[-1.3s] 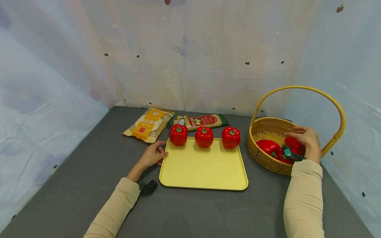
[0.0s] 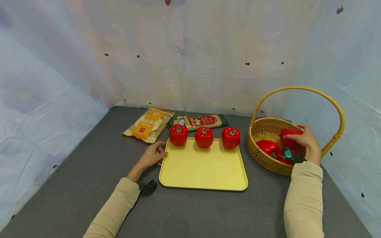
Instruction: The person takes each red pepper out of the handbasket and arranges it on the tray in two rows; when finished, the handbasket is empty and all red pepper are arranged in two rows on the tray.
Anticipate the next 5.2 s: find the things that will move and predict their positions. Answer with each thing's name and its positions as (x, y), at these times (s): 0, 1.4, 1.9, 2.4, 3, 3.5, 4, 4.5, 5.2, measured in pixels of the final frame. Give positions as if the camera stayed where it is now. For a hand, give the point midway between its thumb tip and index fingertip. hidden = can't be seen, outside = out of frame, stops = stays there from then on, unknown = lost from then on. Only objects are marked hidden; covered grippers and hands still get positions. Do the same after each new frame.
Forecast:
red bell pepper: (291, 138) (247, 118) (204, 123) (182, 135) (176, 148) (175, 150) stops
right hand: (291, 130) (247, 114) (198, 122) (176, 135) (171, 147) (170, 150) (178, 151) (177, 150) (194, 140)

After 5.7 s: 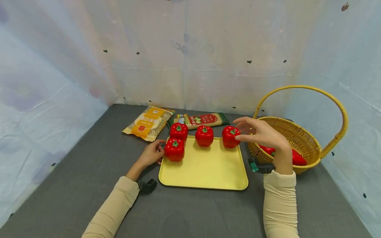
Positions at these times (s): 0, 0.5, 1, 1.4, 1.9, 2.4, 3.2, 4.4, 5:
red bell pepper: (268, 148) (268, 148) (268, 148) (268, 148) (268, 148) (268, 146) (270, 137) (260, 124) (224, 137)
right hand: (233, 131) (261, 122) (269, 120) (266, 128) (264, 137) (264, 141) (266, 134) (258, 119) (219, 134)

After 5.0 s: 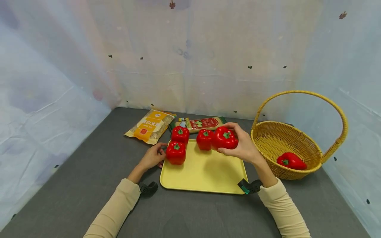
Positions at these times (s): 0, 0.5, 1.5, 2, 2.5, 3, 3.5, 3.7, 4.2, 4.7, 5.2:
red bell pepper: (225, 139) (210, 147) (205, 154) stops
right hand: (219, 137) (206, 145) (202, 153) (201, 154) (203, 152) (216, 143) (245, 140) (257, 135) (275, 138) (276, 147) (278, 152)

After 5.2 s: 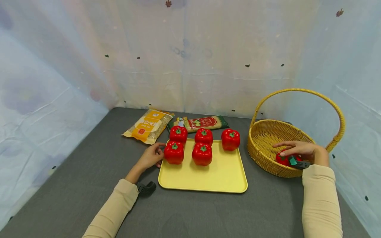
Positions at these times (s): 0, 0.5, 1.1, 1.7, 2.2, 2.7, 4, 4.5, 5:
red bell pepper: (289, 158) (288, 158) (286, 156) (281, 144) (264, 135) (244, 144) (231, 155) (232, 154) hidden
right hand: (276, 150) (276, 151) (278, 153) (275, 138) (262, 130) (243, 142) (229, 154) (230, 153) unknown

